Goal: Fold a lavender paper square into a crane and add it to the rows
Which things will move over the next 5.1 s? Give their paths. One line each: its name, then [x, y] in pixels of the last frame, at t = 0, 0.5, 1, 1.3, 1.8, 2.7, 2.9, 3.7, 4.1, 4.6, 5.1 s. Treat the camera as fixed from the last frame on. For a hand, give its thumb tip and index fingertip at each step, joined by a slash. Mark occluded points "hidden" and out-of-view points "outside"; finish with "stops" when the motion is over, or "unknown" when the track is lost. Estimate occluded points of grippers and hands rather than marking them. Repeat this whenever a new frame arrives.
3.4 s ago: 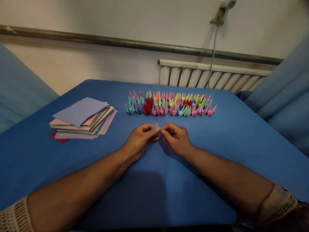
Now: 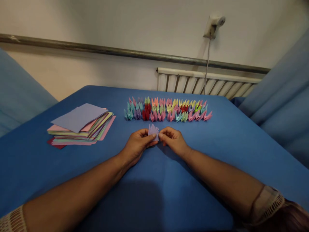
lavender paper crane: [154, 133] [154, 133] [156, 131] [155, 132] [155, 132] [160, 132] [160, 132] [157, 139] stops
left hand: [159, 136]/[156, 134] [159, 136]/[156, 135] [157, 132]/[157, 134] [160, 137]/[158, 134] [160, 137]/[157, 134] [158, 135]/[159, 126] [159, 136]/[158, 127] [154, 138]/[154, 139] [151, 142]/[151, 143] [150, 144]/[150, 144] [155, 140]/[154, 138]
right hand: [158, 134]/[161, 137] [156, 136]/[160, 138] [159, 133]/[162, 135] [159, 134]/[162, 131] [156, 138]/[160, 132] [159, 135]/[160, 134] [159, 135]/[160, 134] [162, 137]/[162, 137] [166, 139]/[164, 139] [166, 141]/[166, 141] [162, 140]/[162, 136]

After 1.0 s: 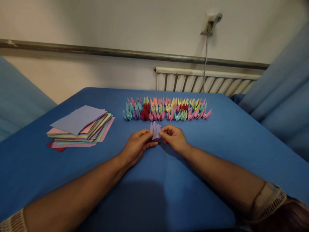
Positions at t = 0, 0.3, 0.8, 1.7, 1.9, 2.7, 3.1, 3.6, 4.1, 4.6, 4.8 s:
lavender paper crane: [155, 131] [154, 131] [154, 132] [159, 131] [159, 132] [157, 138] [158, 141] [157, 141] [157, 140] [155, 140] [155, 140]
left hand: [156, 132]/[156, 134] [159, 136]/[157, 134] [159, 137]/[156, 133] [157, 135]/[158, 126] [158, 136]/[157, 127] [153, 138]/[154, 139] [151, 142]/[151, 143] [150, 144]/[150, 144] [155, 140]/[154, 138] [148, 146]/[151, 140] [149, 147]/[152, 141]
right hand: [158, 132]/[161, 134] [158, 134]/[161, 131] [155, 138]/[160, 132] [158, 135]/[160, 133] [159, 135]/[160, 134] [162, 136]/[162, 136] [165, 138]/[164, 139] [166, 140]/[166, 141] [162, 140]/[161, 136] [161, 142]/[162, 139] [160, 143]/[161, 139]

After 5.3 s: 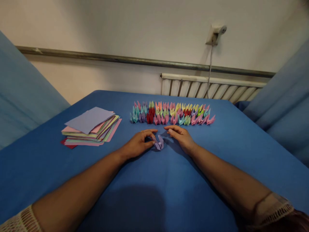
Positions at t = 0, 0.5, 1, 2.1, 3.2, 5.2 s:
lavender paper crane: [159, 145] [163, 148] [162, 149] [129, 127] stops
left hand: [156, 143]/[157, 143] [159, 145]/[159, 147] [159, 146]/[159, 146] [125, 126]/[124, 127] [126, 126]/[127, 128] [103, 123]/[95, 127]
right hand: [169, 131]/[165, 130] [163, 140]/[164, 140] [162, 139]/[165, 144] [161, 140]/[161, 138] stops

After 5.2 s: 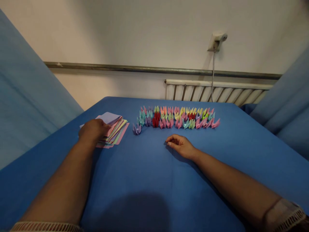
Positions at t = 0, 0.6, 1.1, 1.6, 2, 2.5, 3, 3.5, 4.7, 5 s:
lavender paper square: [105, 119] [104, 119] [104, 118] [105, 119] [103, 118] [104, 119] [104, 118] [102, 106] [176, 149] [178, 154]
left hand: [113, 126]/[106, 130] [115, 125]/[111, 128] [110, 126]/[107, 129] [114, 122]/[108, 128] [110, 124]/[109, 129] [111, 126]/[109, 130] [116, 124]/[108, 129] [103, 111]/[99, 109] [159, 145]/[172, 138] [163, 157]/[170, 157]
right hand: [167, 145]/[167, 143] [168, 145]/[167, 143] [167, 145]/[166, 143] [167, 145]/[166, 144] [167, 145]/[166, 144] [168, 146]/[167, 145] [167, 146]/[166, 145] [167, 145]/[166, 144] [182, 142]/[181, 136] [182, 142]/[183, 131]

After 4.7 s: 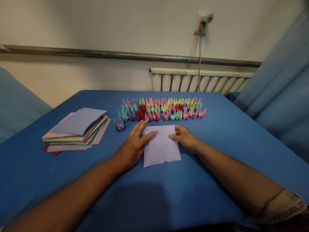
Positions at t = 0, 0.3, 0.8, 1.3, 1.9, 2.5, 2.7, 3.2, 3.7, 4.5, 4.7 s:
lavender paper square: [161, 144] [164, 150] [161, 144] [161, 143] [158, 145] [158, 144] [157, 143] [161, 144] [160, 143] [153, 133] [155, 133]
left hand: [144, 142]/[157, 133] [149, 154]/[156, 153] [151, 148]/[149, 147] [153, 149]/[156, 140] [153, 150]/[150, 135] [151, 150]/[150, 137] [150, 151]/[152, 140] [151, 150]/[156, 139] [148, 150]/[157, 141] [150, 139]/[152, 134] [150, 140]/[151, 135]
right hand: [168, 137]/[167, 131] [168, 136]/[169, 125] [170, 151]/[164, 137] [164, 149]/[169, 137] [166, 150]/[168, 150] [166, 147]/[166, 137] [165, 150]/[164, 138] [162, 150]/[163, 129] [165, 152]/[165, 125] [166, 140]/[167, 141] [166, 140]/[168, 130]

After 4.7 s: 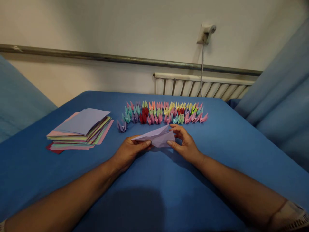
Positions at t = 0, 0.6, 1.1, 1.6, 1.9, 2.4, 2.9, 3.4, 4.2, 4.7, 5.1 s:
lavender paper square: [157, 136] [162, 138] [163, 145] [163, 144] [162, 137] [156, 139] [157, 139] [159, 135] [158, 137] stops
left hand: [152, 142]/[153, 137] [152, 143]/[153, 138] [154, 146]/[155, 148] [154, 146]/[154, 146] [150, 142]/[150, 139] [139, 138]/[142, 130] [162, 171]/[152, 148] [169, 163]/[164, 138] [168, 168]/[167, 143] [165, 162]/[159, 138] [164, 159]/[159, 136]
right hand: [168, 143]/[170, 133] [168, 141]/[170, 140] [168, 142]/[167, 144] [169, 140]/[169, 143] [173, 135]/[171, 127] [157, 165]/[154, 145] [157, 165]/[154, 146] [159, 164]/[154, 145] [162, 149]/[162, 135] [154, 146]/[158, 133] [155, 147]/[156, 134]

